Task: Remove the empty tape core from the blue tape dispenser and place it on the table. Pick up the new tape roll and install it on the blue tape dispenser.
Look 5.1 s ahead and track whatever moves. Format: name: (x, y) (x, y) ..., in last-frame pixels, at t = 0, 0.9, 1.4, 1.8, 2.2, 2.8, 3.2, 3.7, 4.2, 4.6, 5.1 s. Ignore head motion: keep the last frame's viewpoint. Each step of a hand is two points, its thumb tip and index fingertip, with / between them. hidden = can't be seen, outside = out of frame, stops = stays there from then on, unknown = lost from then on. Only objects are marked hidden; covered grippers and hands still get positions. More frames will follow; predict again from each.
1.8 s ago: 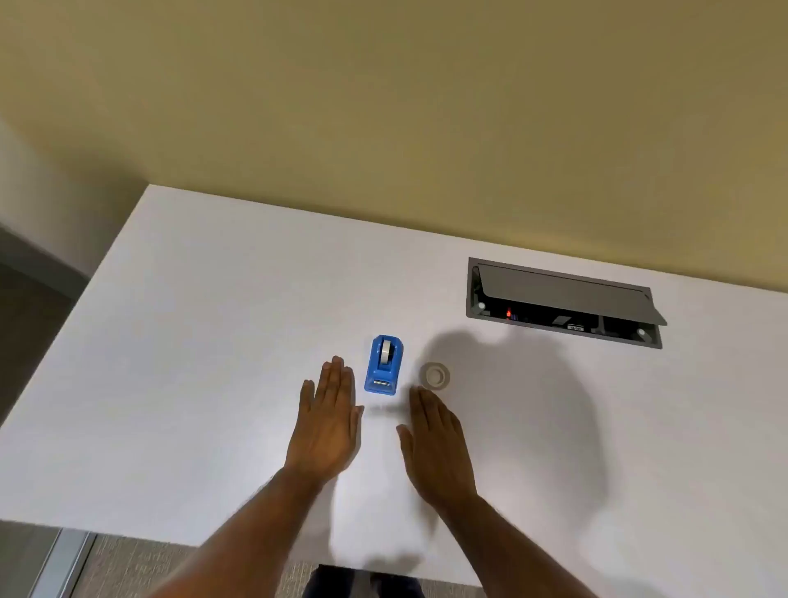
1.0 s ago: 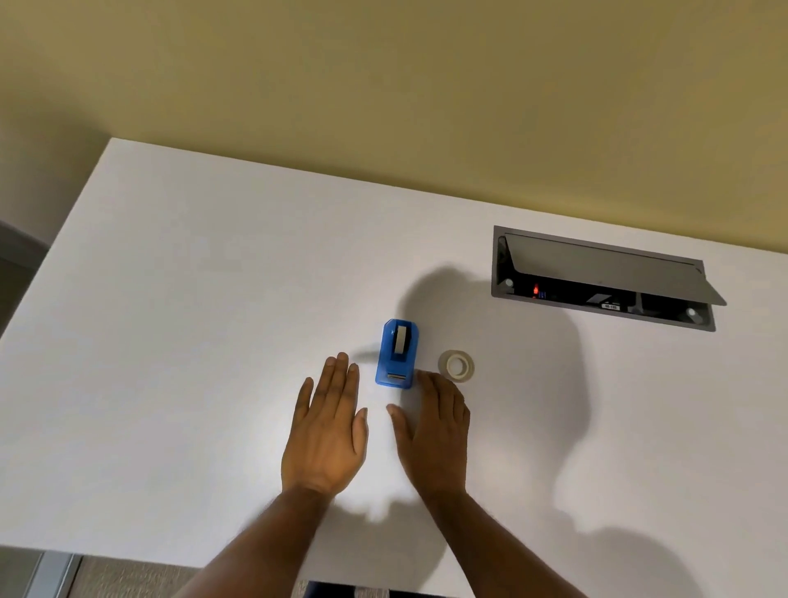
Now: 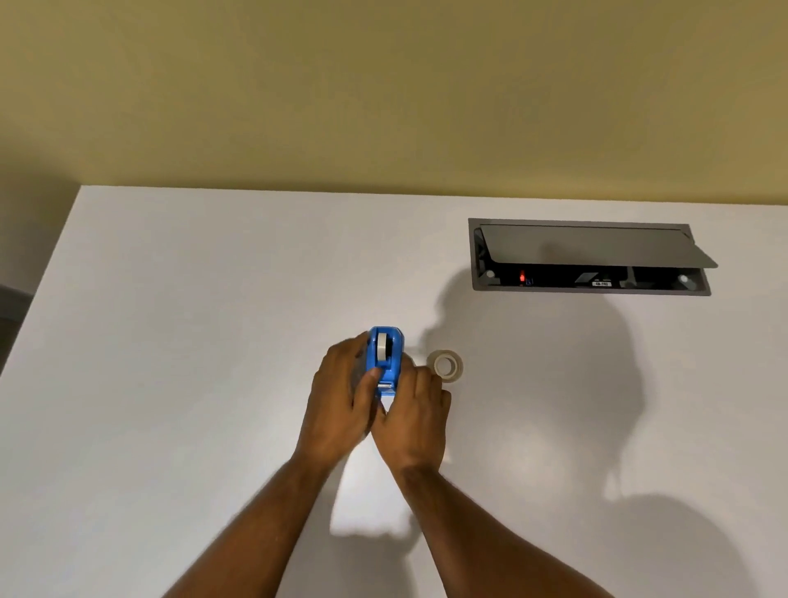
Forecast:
empty white tape core: (382, 346) (384, 346) (383, 343) (378, 343) (368, 352) (371, 378) (351, 386) (315, 363) (310, 354) (311, 354) (304, 358)
black dispenser spindle: hidden hidden (389, 341) (385, 340) (378, 350) (383, 376) (395, 382) (405, 408) (412, 415) (410, 412) (394, 418)
left hand: (373, 366)/(373, 337) (386, 366)/(385, 335) (383, 356)/(383, 331) (385, 350)/(384, 318) (381, 367)/(380, 332) (388, 386)/(388, 359) (377, 393)/(356, 371) (335, 371)/(316, 347) (317, 371)/(311, 341) (321, 382)/(309, 345) (401, 434)/(405, 407)
right hand: (370, 394)/(400, 368) (364, 393)/(404, 367) (366, 388)/(406, 367) (366, 394)/(405, 368) (380, 395)/(404, 360) (388, 370)/(382, 364) (400, 379)/(391, 371) (409, 401)/(402, 390) (419, 412)/(413, 401) (418, 411)/(411, 398) (408, 417)/(409, 405)

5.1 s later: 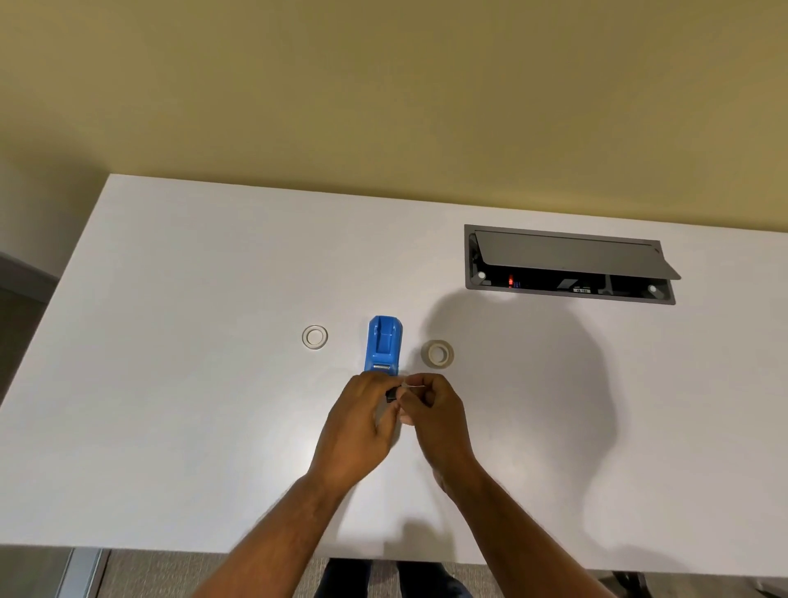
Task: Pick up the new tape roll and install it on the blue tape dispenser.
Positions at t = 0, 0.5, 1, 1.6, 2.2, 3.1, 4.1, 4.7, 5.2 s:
new clear tape roll: (437, 354) (439, 354) (422, 365) (404, 370) (397, 379) (395, 352) (382, 330) stops
black dispenser spindle: (393, 393) (385, 391) (382, 386) (393, 369) (389, 376) (401, 351) (388, 331) stops
left hand: (398, 406)/(403, 383) (386, 400)/(392, 383) (383, 395)/(385, 377) (390, 380)/(395, 355) (387, 387)/(389, 366) (384, 348)/(392, 327) (353, 327)/(366, 323) (376, 336)/(377, 334) (367, 337)/(374, 335)
right hand: (405, 393)/(406, 383) (434, 372)/(444, 344) (414, 375)/(425, 351) (400, 387)/(403, 352) (393, 397)/(397, 360) (391, 361)/(399, 332) (387, 344)/(386, 317) (385, 346)/(385, 324) (389, 344)/(389, 323)

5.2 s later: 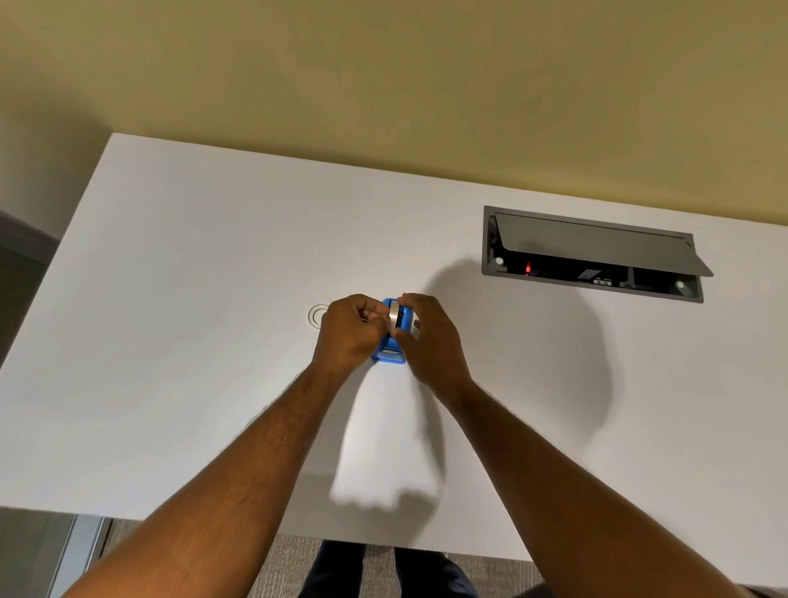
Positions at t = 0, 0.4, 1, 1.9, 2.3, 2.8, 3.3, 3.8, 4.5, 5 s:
left hand: (376, 320)/(384, 318) (380, 306)/(382, 324) (382, 318)/(375, 335) (387, 362)/(386, 375) (388, 369)/(382, 385) (380, 365)/(376, 385) (378, 359)/(376, 370) (392, 358)/(372, 368) (391, 354)/(373, 359) (384, 366)/(365, 366)
right hand: (398, 329)/(399, 307) (399, 327)/(399, 311) (411, 331)/(391, 307) (410, 329)/(388, 298) (409, 328)/(387, 297) (409, 327)/(389, 296) (408, 327)/(389, 296) (408, 327)/(390, 296) (409, 328)/(390, 296) (410, 342)/(402, 296)

